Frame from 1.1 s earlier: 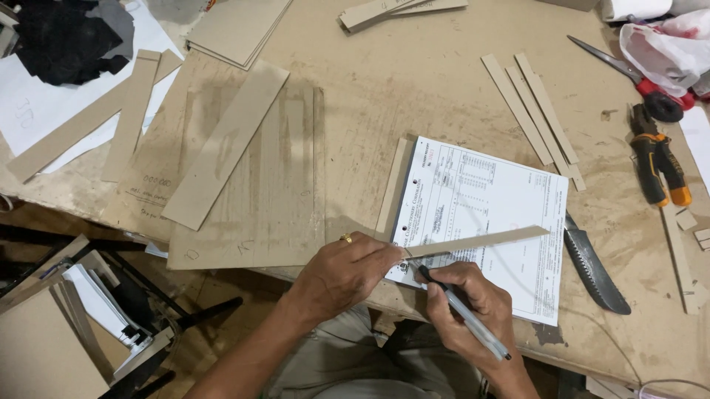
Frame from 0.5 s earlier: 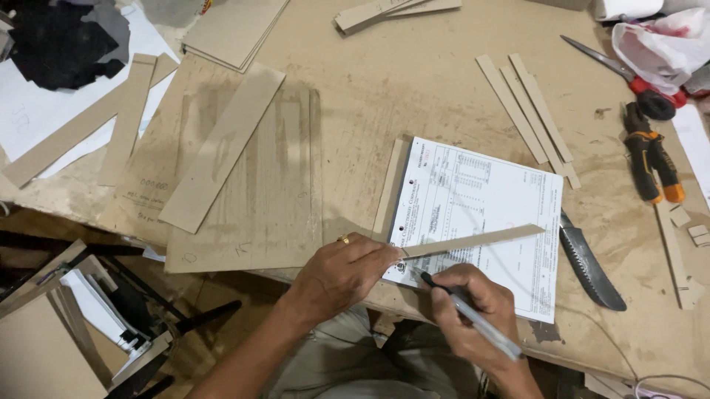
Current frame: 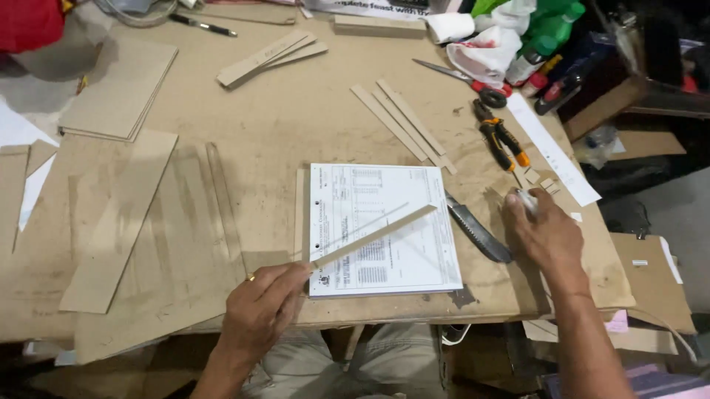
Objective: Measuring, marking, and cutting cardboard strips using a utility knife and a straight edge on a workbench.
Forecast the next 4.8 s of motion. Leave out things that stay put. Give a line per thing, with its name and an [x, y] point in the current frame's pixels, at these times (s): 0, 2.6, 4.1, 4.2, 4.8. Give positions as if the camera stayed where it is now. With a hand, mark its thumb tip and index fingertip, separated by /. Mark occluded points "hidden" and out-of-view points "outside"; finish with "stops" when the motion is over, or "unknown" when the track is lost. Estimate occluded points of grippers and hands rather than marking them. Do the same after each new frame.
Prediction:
narrow cardboard strip with pen mark: [372, 236] [410, 247] [395, 255] stops
gray pen with black cap: [527, 202] [520, 220] stops
left hand: [298, 280]/[305, 267] [344, 292]/[351, 282] [334, 275]/[334, 267] [335, 277]/[333, 269] [331, 279]/[337, 264]
right hand: [511, 193]/[529, 197] [492, 371]/[486, 361] [367, 269]/[353, 246] stops

